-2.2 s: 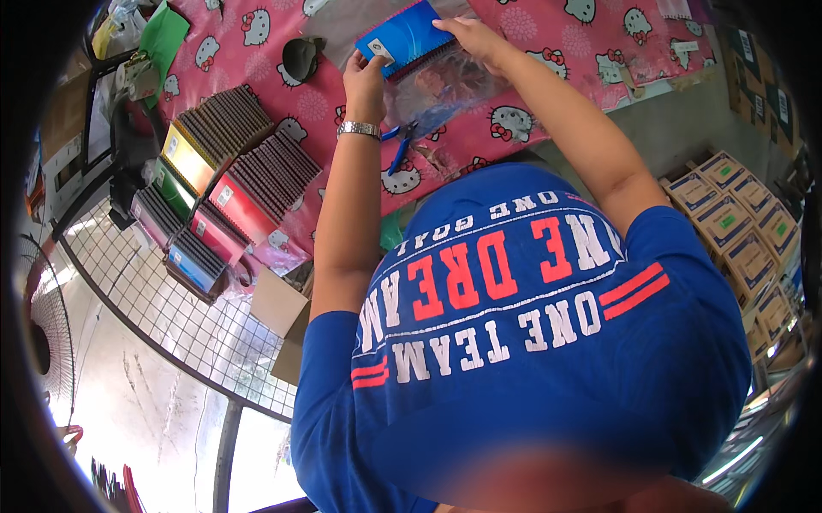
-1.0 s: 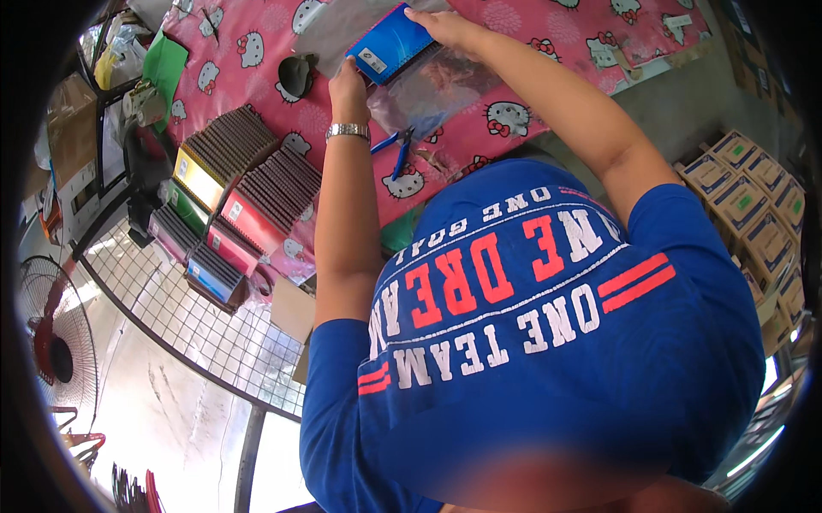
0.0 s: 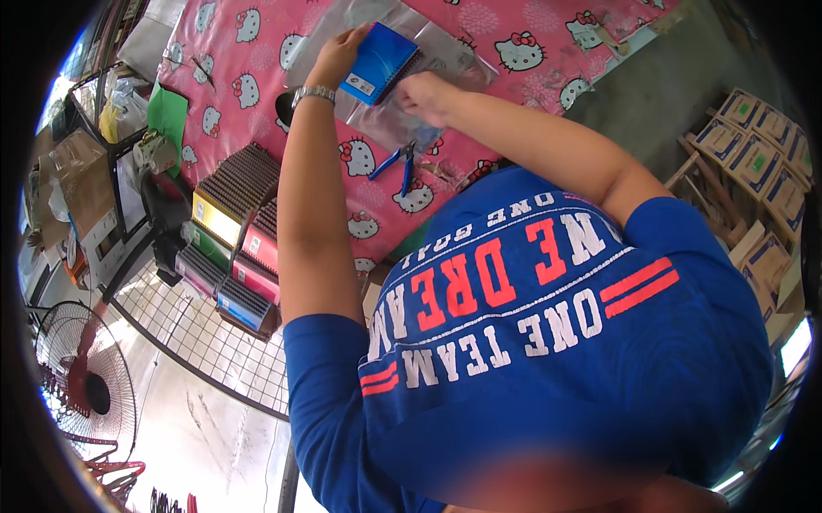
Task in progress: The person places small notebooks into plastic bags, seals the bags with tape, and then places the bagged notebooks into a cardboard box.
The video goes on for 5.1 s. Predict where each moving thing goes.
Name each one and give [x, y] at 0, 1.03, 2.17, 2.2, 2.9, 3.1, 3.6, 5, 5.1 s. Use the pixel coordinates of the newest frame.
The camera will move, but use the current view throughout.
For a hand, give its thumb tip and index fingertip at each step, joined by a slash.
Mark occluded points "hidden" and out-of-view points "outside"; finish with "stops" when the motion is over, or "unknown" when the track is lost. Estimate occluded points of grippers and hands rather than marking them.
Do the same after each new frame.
clear plastic wrapping bag: [396, 77] [396, 77] [395, 101] [394, 94] [400, 90] [397, 93] [397, 85] [394, 76] [394, 76]
left hand: [361, 26]/[359, 28] [348, 86]/[354, 83] [379, 119]/[370, 112] [372, 119]/[367, 115] [390, 143]/[376, 151] [408, 154]/[398, 155] [399, 180]/[387, 181] [355, 119]/[339, 114] [380, 115]/[354, 100]
right hand: [395, 88]/[397, 87] [377, 36]/[388, 40] [422, 91]/[407, 84] [427, 82]/[413, 75] [471, 66]/[461, 57] [463, 118]/[437, 101] [411, 142]/[414, 131] [402, 44]/[398, 44] [394, 43]/[389, 40]

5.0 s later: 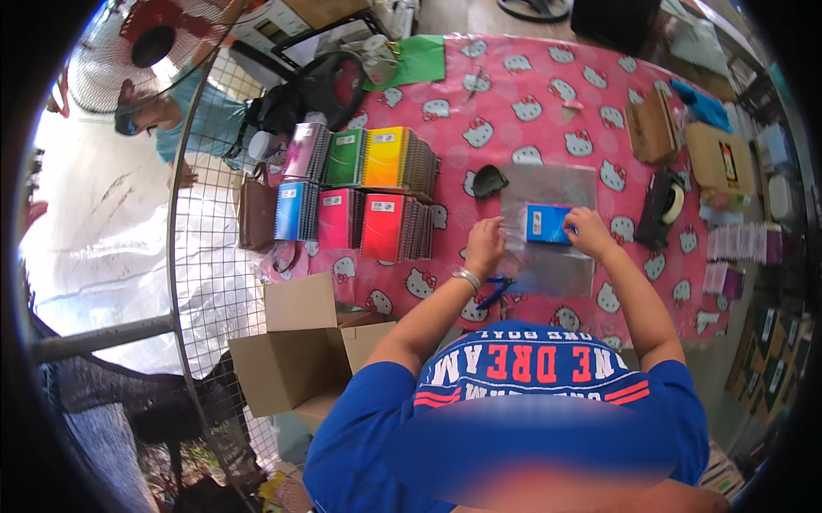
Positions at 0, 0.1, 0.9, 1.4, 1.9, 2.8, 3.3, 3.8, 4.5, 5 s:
stack of small spiral notebooks with blue and purple covers: [550, 224] [548, 226] [553, 233] [558, 233] [564, 233] [553, 226] [556, 221] [553, 217] [543, 214] [542, 219]
left hand: [504, 232]/[501, 219] [518, 247]/[521, 225] [544, 272]/[555, 245] [543, 272]/[555, 246] [550, 255]/[558, 245] [545, 224]/[550, 208] [539, 213]/[538, 212] [537, 220]/[532, 221] [530, 233]/[537, 211] [532, 239]/[539, 224]
right hand: [569, 230]/[568, 227] [567, 224]/[566, 221] [545, 216]/[541, 204] [562, 183]/[563, 177] [568, 197]/[569, 189] [558, 221]/[554, 212] [526, 257]/[539, 231] [540, 244]/[558, 218] [626, 245]/[625, 244] [548, 226]/[556, 222]

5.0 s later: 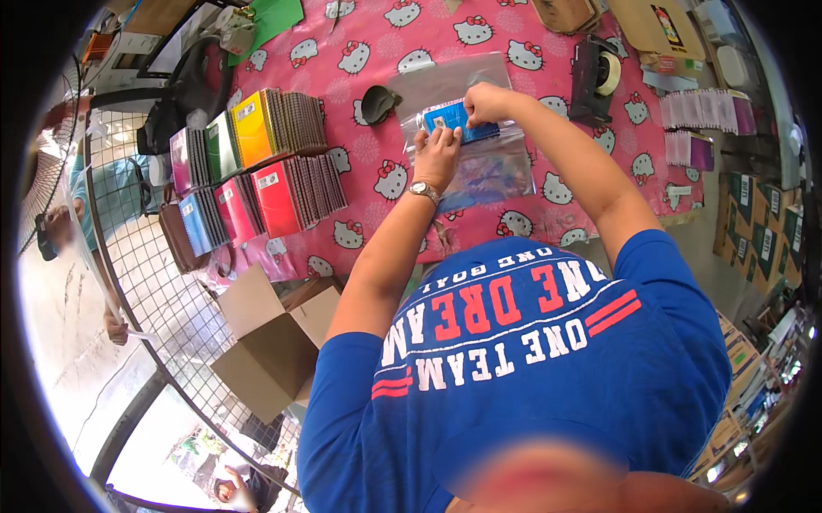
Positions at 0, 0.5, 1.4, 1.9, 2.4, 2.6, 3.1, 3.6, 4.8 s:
stack of small spiral notebooks with blue and purple covers: [460, 123] [459, 122] [454, 158] [437, 207] [443, 221] stops
clear plastic wrapping bag: [465, 130] [460, 126] [458, 156] [433, 201] [440, 216] stops
left hand: [454, 147]/[459, 129] [447, 108]/[426, 92] [435, 141]/[430, 144] [444, 292]/[438, 276] [452, 440]/[456, 420] [463, 439]/[454, 426] [461, 436]/[444, 423] [439, 408]/[420, 398] [416, 430]/[408, 435]
right hand: [470, 128]/[478, 121] [479, 144]/[488, 156] [484, 119]/[487, 115] [447, 190]/[441, 183] [468, 393]/[463, 386] [462, 424]/[456, 416] [468, 415]/[454, 404] [358, 389]/[334, 384] [344, 335]/[336, 323]

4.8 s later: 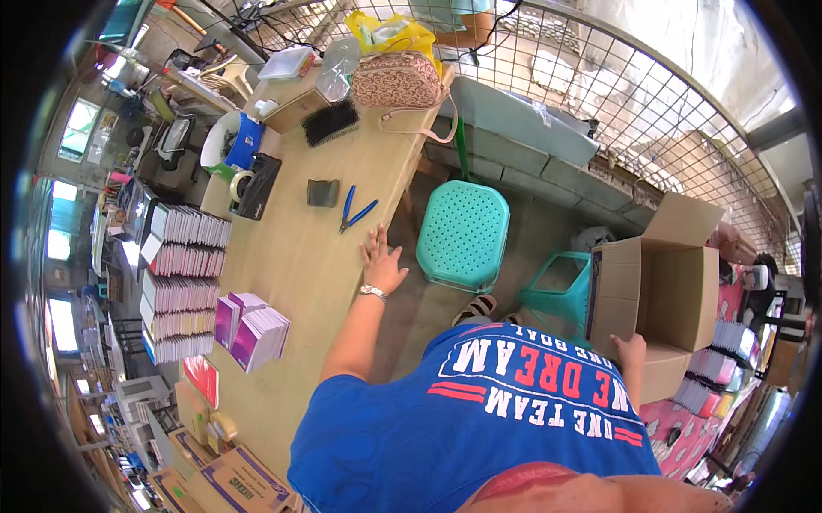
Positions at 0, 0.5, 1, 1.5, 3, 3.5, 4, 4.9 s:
left hand: [407, 272]/[400, 249] [415, 272]/[404, 248] [411, 240]/[413, 218] [309, 208]/[305, 206] [311, 210]/[309, 208] [310, 176]/[308, 174] [314, 176]/[306, 172] [317, 175]/[307, 170]
right hand: [615, 339]/[624, 335] [614, 333]/[622, 330] [629, 319]/[653, 309] [441, 264]/[440, 244] [451, 320]/[454, 309] [326, 95]/[333, 93] [299, 78]/[320, 74] [290, 61]/[295, 56]

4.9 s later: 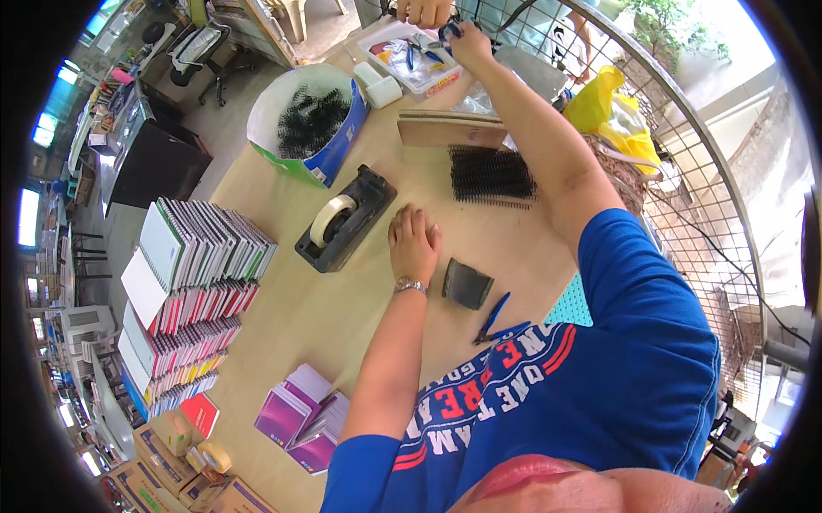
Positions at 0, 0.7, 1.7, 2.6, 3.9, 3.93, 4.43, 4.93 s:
blue-handled cutting tool: [450, 35] outside hidden hidden hidden hidden hidden hidden
left hand: [435, 227]/[421, 212] [429, 225]/[416, 208] [407, 216]/[393, 199] [586, 440]/[589, 430] outside outside outside outside
right hand: [447, 34]/[454, 29] [520, 3]/outside [682, 140]/[683, 125] outside outside outside stops

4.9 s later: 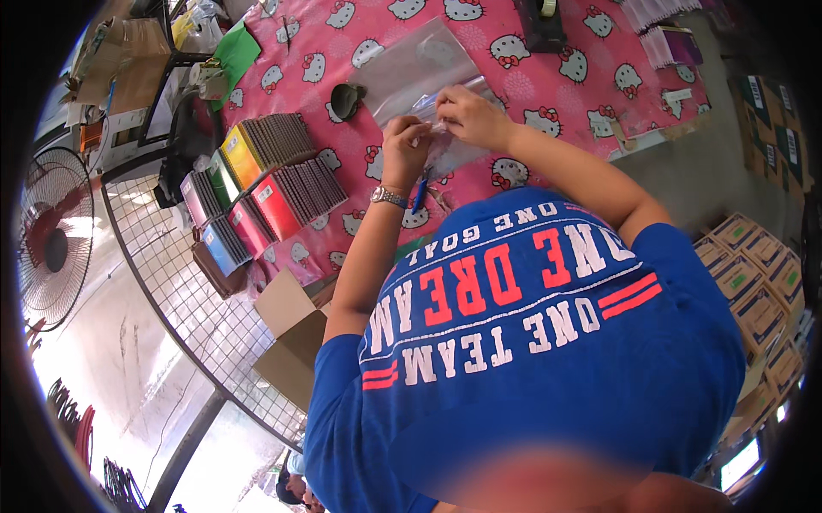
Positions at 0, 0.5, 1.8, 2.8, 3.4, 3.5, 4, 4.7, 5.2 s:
stack of small spiral notebooks with blue and purple covers: [434, 126] [440, 115] [441, 118] [689, 41] [682, 45] [650, 43] [523, 139] [489, 146] [498, 144]
clear plastic wrapping bag: [433, 126] [437, 115] [442, 119] [690, 46] [680, 51] [649, 54] [522, 138] [488, 143] [492, 136]
left hand: [433, 138]/[426, 128] [434, 119]/[419, 111] [426, 122]/[426, 107] [478, 155]/[475, 154] [535, 113]/[533, 103] [545, 114]/[538, 89] [538, 153]/[482, 110] [501, 164]/[465, 147] [463, 143]/[460, 142]
right hand: [444, 128]/[439, 115] [561, 31]/[564, 32] [468, 125]/[449, 96] [699, 43]/[684, 51] [691, 49]/[689, 47] [660, 52]/[659, 40] [540, 132]/[516, 138] [506, 149]/[484, 125] [489, 111]/[478, 100]

